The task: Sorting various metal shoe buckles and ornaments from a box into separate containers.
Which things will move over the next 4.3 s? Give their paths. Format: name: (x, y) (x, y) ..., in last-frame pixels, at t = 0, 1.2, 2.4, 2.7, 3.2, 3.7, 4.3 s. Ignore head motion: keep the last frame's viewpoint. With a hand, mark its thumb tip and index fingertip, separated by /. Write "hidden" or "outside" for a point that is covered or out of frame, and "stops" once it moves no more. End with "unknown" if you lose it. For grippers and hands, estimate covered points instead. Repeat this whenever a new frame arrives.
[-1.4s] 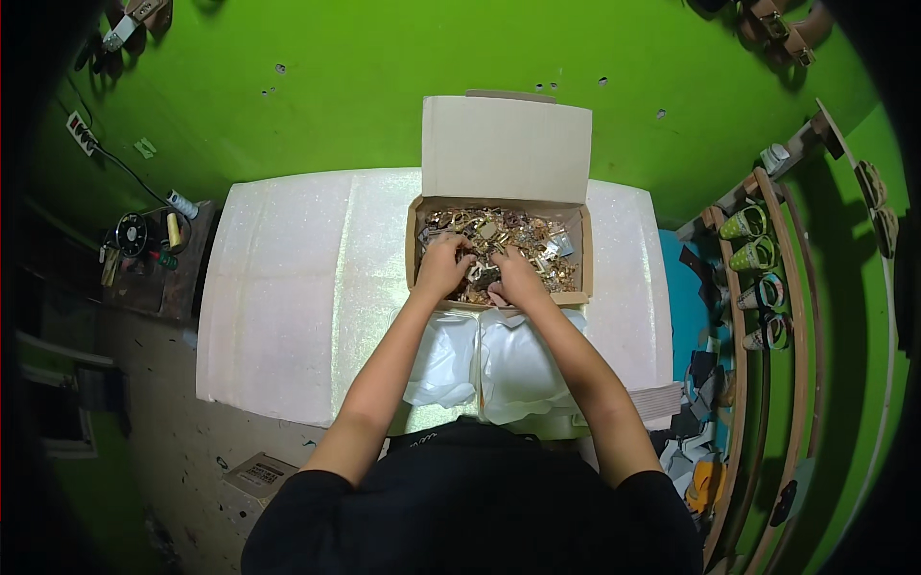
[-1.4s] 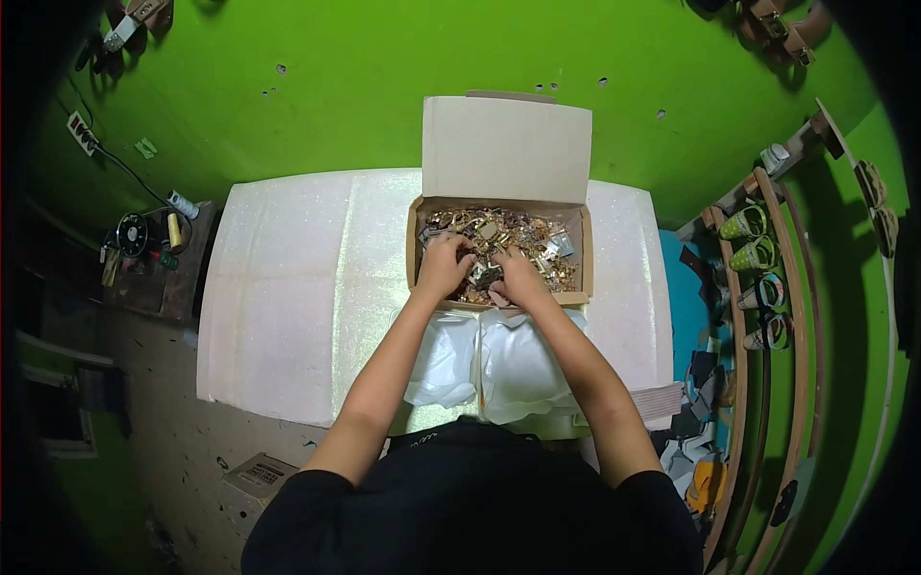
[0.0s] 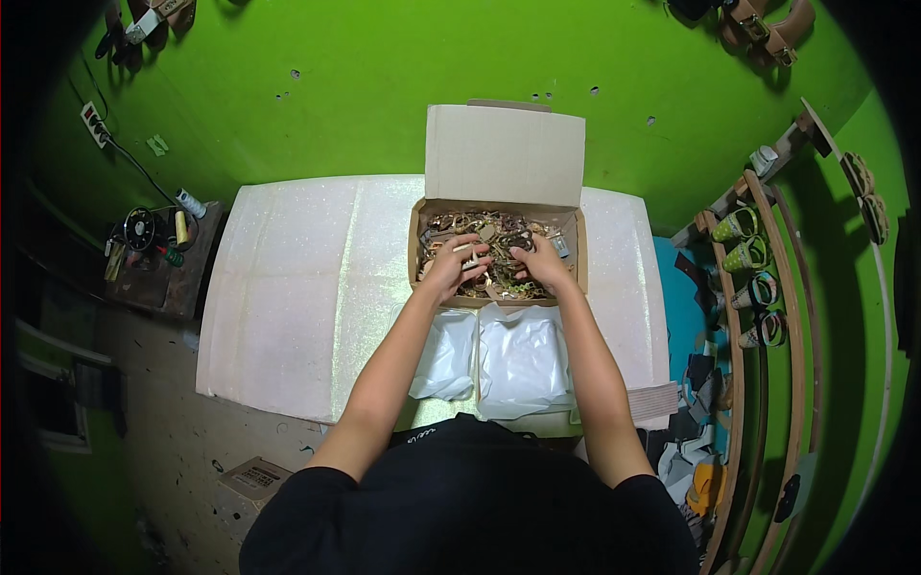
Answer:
cream rectangular buckle: hidden (466, 267) (496, 279) (488, 298) (488, 328) (518, 364) (511, 378)
left hand: (471, 245)/(477, 236) (460, 238)/(473, 245) (483, 271)/(485, 281) (479, 278)/(485, 291) (475, 315)/(478, 327) (446, 313)/(447, 314) (475, 308)/(484, 313)
right hand: (512, 250)/(511, 242) (516, 249)/(514, 246) (516, 253)/(515, 277) (492, 285)/(492, 294) (528, 311)/(513, 324) (527, 351)/(532, 351) (497, 326)/(497, 312)

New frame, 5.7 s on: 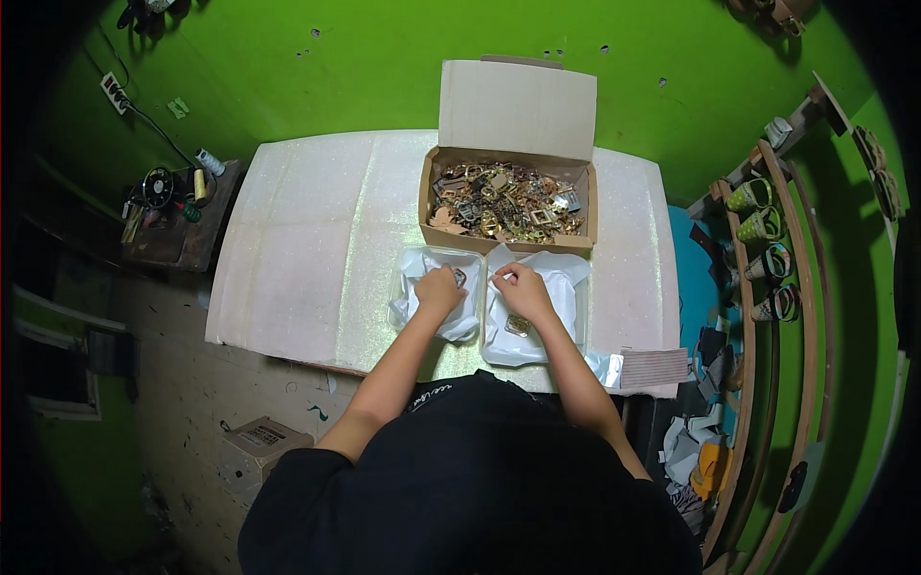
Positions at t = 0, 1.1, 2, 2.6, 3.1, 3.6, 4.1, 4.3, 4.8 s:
rose-gold rectangular buckle: hidden (501, 266) (521, 295) stops
left hand: (465, 296)/(447, 277) (484, 262)/(488, 270) (443, 249)/(455, 242) (428, 255)/(432, 260) (404, 235)/(416, 238) (474, 263)/(475, 273) (483, 268)/(482, 274) stops
right hand: (495, 279)/(502, 278) (508, 273)/(510, 273) (533, 273)/(525, 276) (434, 286)/(436, 283) (437, 287)/(438, 282) (493, 263)/(492, 257) (516, 273)/(511, 275) (521, 327)/(533, 318) (532, 299)/(536, 293)

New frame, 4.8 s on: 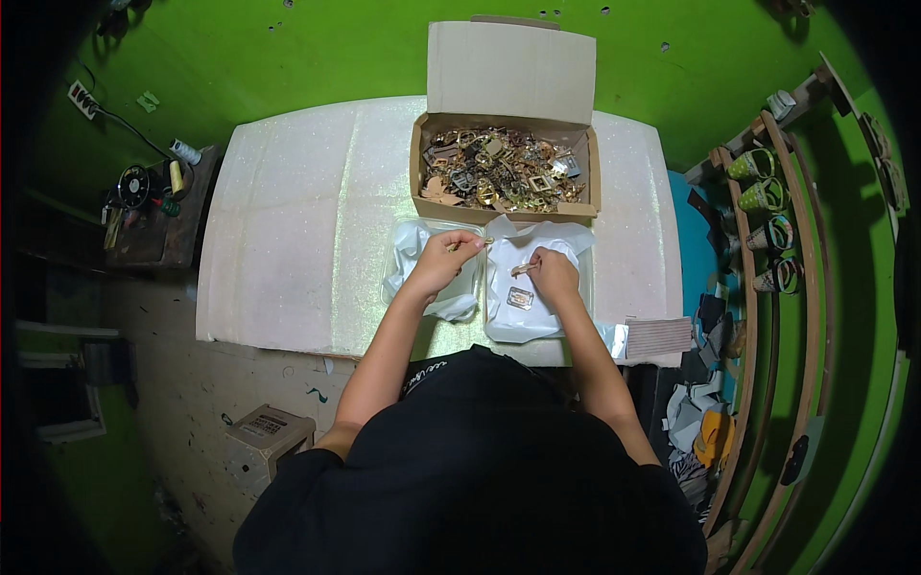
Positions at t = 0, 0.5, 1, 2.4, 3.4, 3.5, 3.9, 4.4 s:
cream rectangular buckle: (520, 298) (518, 296) (523, 289) (535, 263) (548, 276) stops
dark silver buckle: hidden hidden hidden (537, 275) (550, 302) (545, 302) (547, 295) (555, 273)
left hand: (482, 244)/(481, 249) (479, 242)/(478, 247) (474, 243)/(475, 248) (481, 238)/(483, 244) (456, 248)/(485, 228) (461, 246)/(487, 226) (465, 233)/(484, 228) (445, 223)/(457, 236)
right hand: (532, 269)/(536, 263) (521, 298)/(533, 284) (530, 289)/(536, 285) (548, 260)/(541, 258) (543, 277)/(546, 274) (542, 295)/(555, 287) (543, 309)/(563, 284) (571, 257)/(579, 249)

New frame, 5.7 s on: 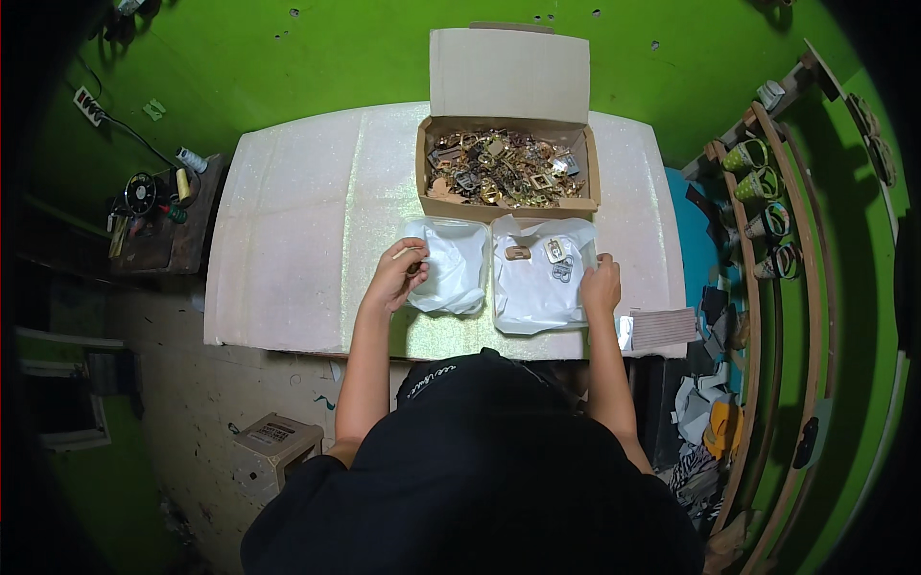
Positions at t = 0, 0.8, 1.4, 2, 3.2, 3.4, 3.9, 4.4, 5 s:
rose-gold rectangular buckle: (518, 253) hidden hidden hidden (546, 253) stops
gold ring buckle: (413, 267) (481, 276) (426, 253) (447, 260) (460, 247) (474, 241) (493, 244) (548, 268) (545, 284)
pale square buckle: hidden hidden hidden hidden (439, 261) (445, 259) (457, 257) (458, 255) (504, 258)
left hand: (420, 249)/(421, 244) (489, 256)/(496, 257) (427, 231)/(433, 233) (448, 240)/(456, 240) (447, 240)/(462, 228) (459, 243)/(470, 233) (462, 237)/(471, 242) (457, 238)/(465, 242) (498, 253)/(500, 246)
right hand: (592, 269)/(605, 258) (539, 264)/(527, 247) (516, 234)/(511, 235) (513, 263)/(500, 254) (545, 249)/(548, 245) (488, 250)/(489, 238) (506, 248)/(506, 240) (555, 272)/(553, 268) (511, 264)/(509, 255)

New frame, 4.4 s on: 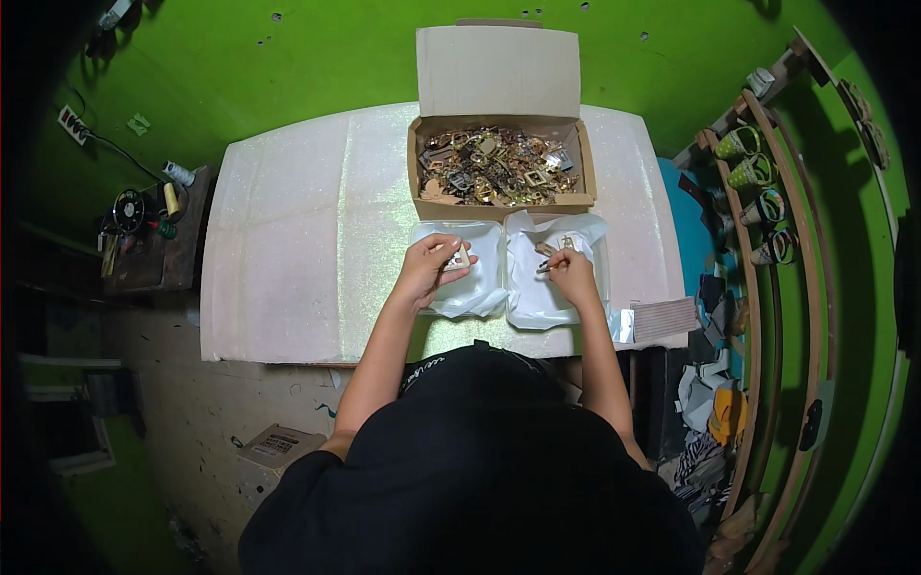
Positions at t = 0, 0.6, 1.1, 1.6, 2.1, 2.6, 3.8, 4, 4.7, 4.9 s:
gold ring buckle: (547, 266) (545, 283) (543, 298) stops
pale square buckle: (456, 259) (504, 259) (555, 265) (537, 267) stops
left hand: (454, 241)/(463, 245) (497, 255)/(499, 247) (472, 240)/(482, 256) (477, 247)/(479, 236) (456, 208)/(467, 221) (472, 161)/(479, 163) (494, 191)/(498, 181) (481, 174)/(479, 171) (476, 165)/(475, 166) (477, 160)/(480, 161)
right hand: (554, 270)/(552, 266) (510, 265)/(507, 255) (563, 252)/(556, 245) (562, 244)/(559, 238) (498, 184)/(500, 174) (506, 172)/(510, 173) (502, 184)/(506, 156) (487, 195)/(500, 154) (496, 188)/(497, 168) (506, 180)/(499, 165)

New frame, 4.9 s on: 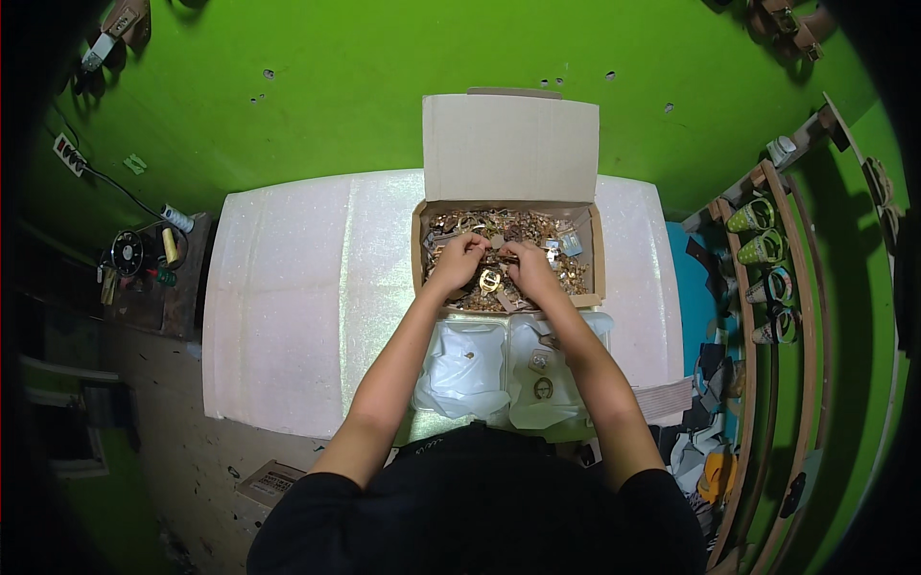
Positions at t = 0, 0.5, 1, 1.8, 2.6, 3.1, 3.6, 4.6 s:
flat gold square ornament: hidden (504, 237) (483, 247) (468, 250) (481, 261) (480, 269) (501, 262) (558, 267)
left hand: (483, 245)/(486, 244) (487, 219)/(516, 230) (476, 235)/(488, 234) (462, 239)/(472, 239) (471, 240)/(487, 243) (469, 249)/(490, 252) (479, 254)/(498, 254) (467, 257)/(483, 257)
right hand: (512, 267)/(506, 251) (509, 244)/(504, 224) (522, 247)/(518, 226) (489, 282)/(500, 251) (485, 255)/(488, 240) (495, 260)/(498, 248) (507, 253)/(505, 251) (554, 267)/(539, 254)

